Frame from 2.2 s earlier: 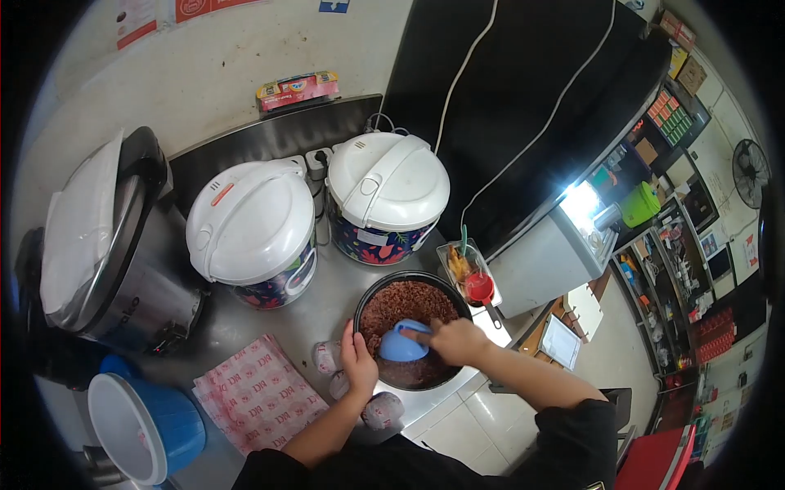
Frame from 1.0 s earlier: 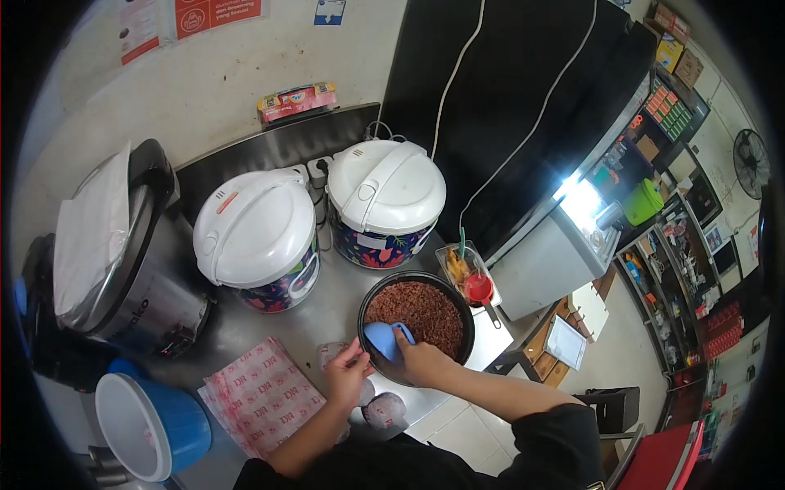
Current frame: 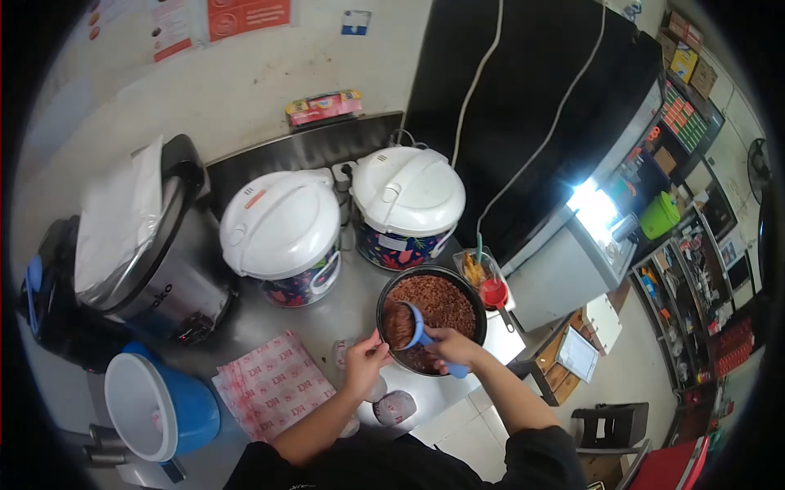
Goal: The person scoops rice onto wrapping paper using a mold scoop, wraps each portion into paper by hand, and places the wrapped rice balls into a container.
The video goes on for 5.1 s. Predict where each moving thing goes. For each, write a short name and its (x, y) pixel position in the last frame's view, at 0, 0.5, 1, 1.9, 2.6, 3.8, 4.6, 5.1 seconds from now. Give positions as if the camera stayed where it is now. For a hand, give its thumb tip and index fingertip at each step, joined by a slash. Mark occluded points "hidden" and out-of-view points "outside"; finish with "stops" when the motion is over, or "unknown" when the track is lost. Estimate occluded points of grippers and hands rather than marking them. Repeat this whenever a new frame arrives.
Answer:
blue rice mold scoop: (407, 327) (454, 349) (317, 408) (285, 395) (413, 321) stops
pink-printed rice wrapping paper: (277, 385) (277, 385) (277, 385) (277, 385) (277, 385) (277, 385) (289, 408) (290, 404)
right hand: (425, 350)/(414, 334) (417, 353)/(405, 335) (318, 452)/(305, 440) (281, 427)/(269, 400) (318, 428)/(309, 406) (401, 456)/(400, 445) (331, 405)/(333, 408) (292, 386)/(288, 364)

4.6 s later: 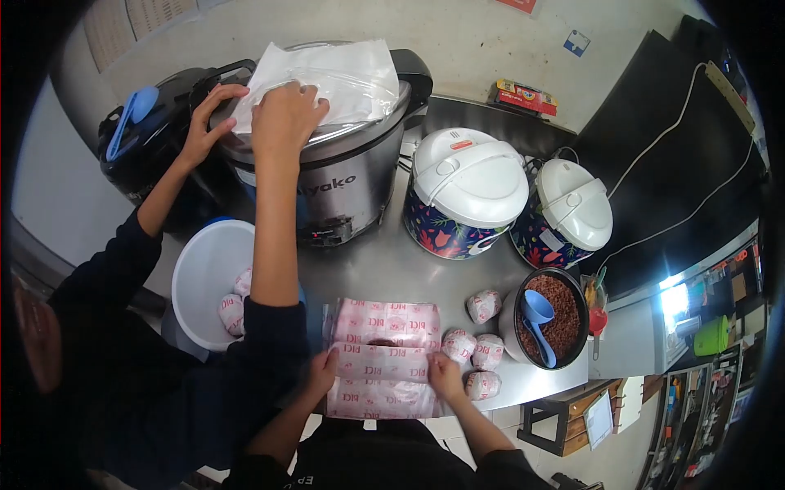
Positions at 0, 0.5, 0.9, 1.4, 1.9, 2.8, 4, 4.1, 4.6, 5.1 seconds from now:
pink-printed rice wrapping paper: (383, 348) (386, 344) (385, 344) (384, 357) (387, 366) (386, 362) (386, 360) (385, 362) (407, 359) (402, 366)
left hand: (338, 353)/(337, 359) (369, 318)/(368, 310) (371, 321)/(370, 311) (346, 358)/(351, 342) (375, 403)/(371, 386) (351, 368)/(358, 362) (363, 369)/(369, 362) (361, 372)/(369, 364) (403, 372)/(400, 353) (390, 357)/(391, 350)
right hand: (429, 360)/(427, 364) (404, 329)/(412, 306) (416, 322)/(411, 307) (428, 375)/(420, 369) (427, 364)/(425, 355) (411, 384)/(406, 376) (404, 370)/(406, 366) (399, 376)/(402, 365) (425, 343)/(423, 342) (405, 353)/(415, 351)

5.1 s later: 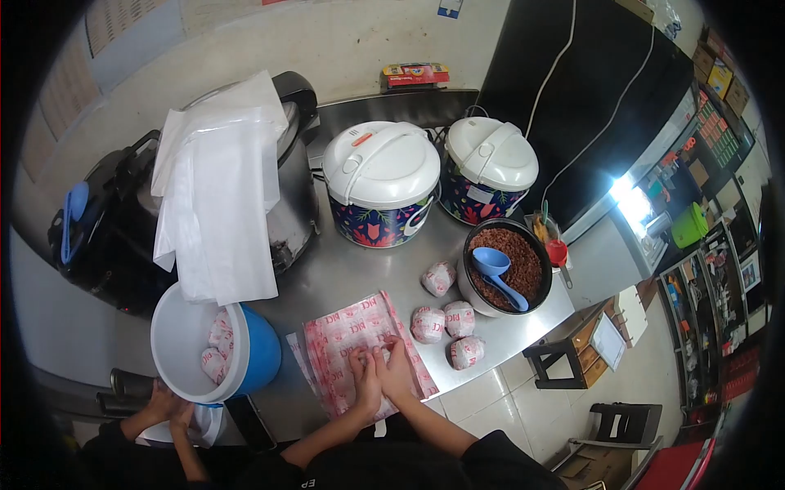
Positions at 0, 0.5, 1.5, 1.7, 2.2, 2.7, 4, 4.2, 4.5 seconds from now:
blue rice mold scoop: (492, 267) (492, 267) (502, 242) (501, 248) (496, 252) (495, 270) (483, 272) (488, 260) (500, 260)
pink-printed rice wrapping paper: (379, 359) (423, 355) stops
pink-printed rice wrapping paper: (361, 342) (367, 345) (344, 349) stops
left hand: (365, 354)/(366, 349) (383, 355)/(377, 327) (472, 250)/(469, 241) (469, 252)/(465, 243) (467, 255)/(465, 246) (466, 254)/(464, 247) (468, 257)/(461, 248) (469, 258)/(460, 248) (411, 337)/(407, 323)
right hand: (376, 346)/(386, 341) (406, 356)/(424, 343) (523, 254)/(509, 229) (518, 270)/(510, 237) (510, 270)/(498, 242) (507, 288)/(508, 258) (499, 287)/(488, 266) (499, 281)/(490, 264) (514, 286)/(500, 268)

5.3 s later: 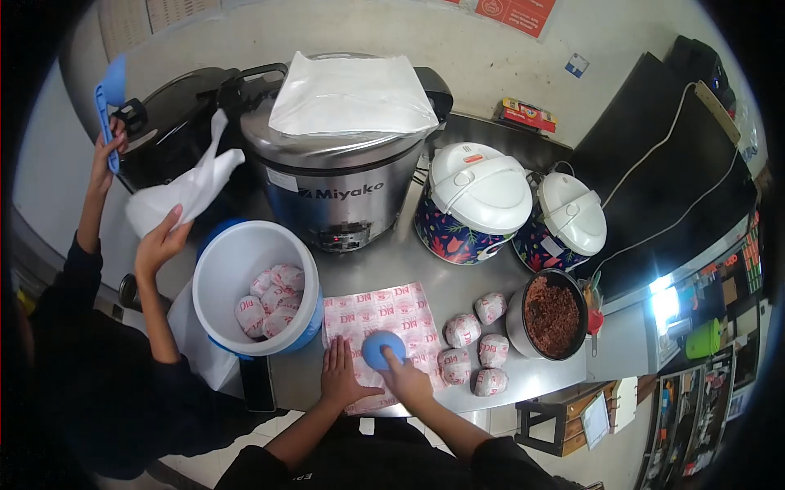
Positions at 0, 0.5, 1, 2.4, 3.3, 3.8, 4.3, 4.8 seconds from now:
blue rice mold scoop: (384, 352) (374, 347) (549, 303) stops
pink-printed rice wrapping paper: (381, 344) (381, 344) (381, 344) (392, 358) (396, 364) (402, 367) (391, 370) (389, 374)
left hand: (381, 392)/(345, 342) (379, 394)/(344, 342) (375, 407)/(376, 389) (367, 368)/(366, 354) (387, 368)/(390, 360) (377, 366)/(380, 364) (358, 356)/(365, 350) (355, 381)/(363, 375)
right hand: (382, 373)/(385, 349) (380, 364)/(384, 337) (548, 312)/(567, 289) (422, 348)/(433, 332) (423, 378)/(422, 369) (436, 365)/(438, 355) (418, 388)/(413, 379) (414, 396)/(407, 384)

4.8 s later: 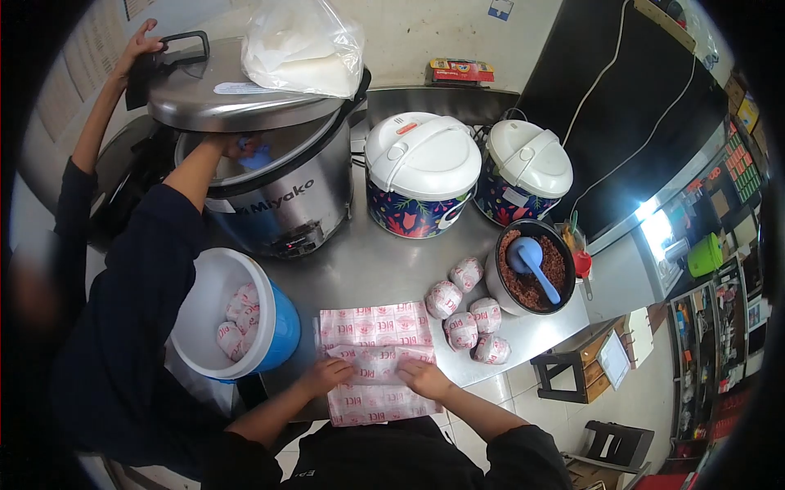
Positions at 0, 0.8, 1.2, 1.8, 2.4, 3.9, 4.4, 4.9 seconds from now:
blue rice mold scoop: (526, 258) (526, 258) (526, 258) (526, 258) (526, 258) (530, 241) (525, 246) (520, 246)
pink-printed rice wrapping paper: (378, 365) (378, 357) (378, 364) (399, 363) (407, 359) (441, 369) stops
left hand: (346, 380)/(352, 372) (355, 351)/(352, 339) (361, 377)/(362, 369) (401, 371)/(395, 357) (388, 351)/(401, 350) (501, 246)/(499, 240) stops
right hand: (408, 382)/(398, 372) (400, 350)/(402, 336) (401, 366)/(399, 363) (400, 365)/(414, 353) (409, 348)/(417, 346) (550, 256)/(539, 234) (548, 252)/(534, 240) (542, 250)/(529, 237)

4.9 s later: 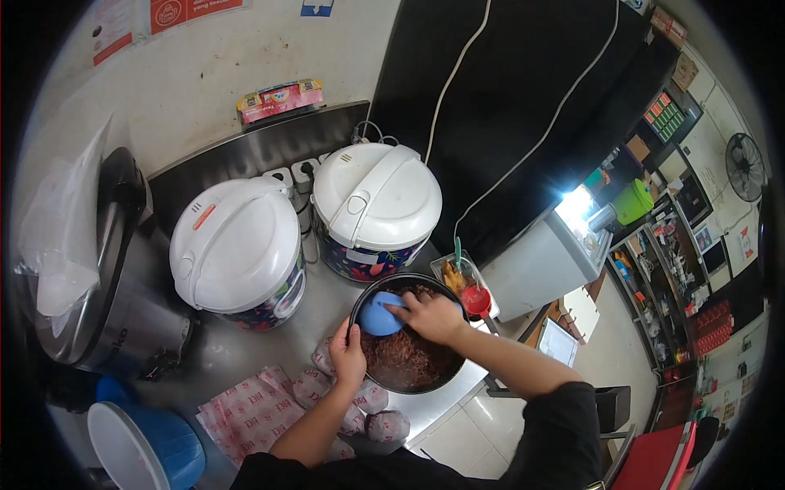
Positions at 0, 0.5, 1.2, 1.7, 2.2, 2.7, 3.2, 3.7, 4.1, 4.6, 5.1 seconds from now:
blue rice mold scoop: (383, 315) (389, 348) (382, 332) (374, 357) (368, 333) (366, 348) (373, 331) (365, 357) (376, 329) (373, 344) (375, 352)
left hand: (355, 325)/(357, 315) (342, 331)/(354, 317) (330, 343)/(347, 322) (324, 344)/(345, 327) (328, 347)/(341, 331) (336, 349)/(340, 337) (341, 349)/(341, 335) (331, 345)/(332, 324) (338, 351)/(337, 321) (346, 349)/(342, 321) (338, 347)/(339, 321)
right hand: (411, 316)/(389, 305) (413, 364)/(410, 342) (407, 360)/(397, 334) (397, 378)/(392, 350) (398, 353)/(386, 324) (382, 371)/(380, 349) (395, 356)/(384, 335) (396, 370)/(380, 352) (403, 349)/(385, 332) (401, 368)/(382, 342) (406, 368)/(388, 345)

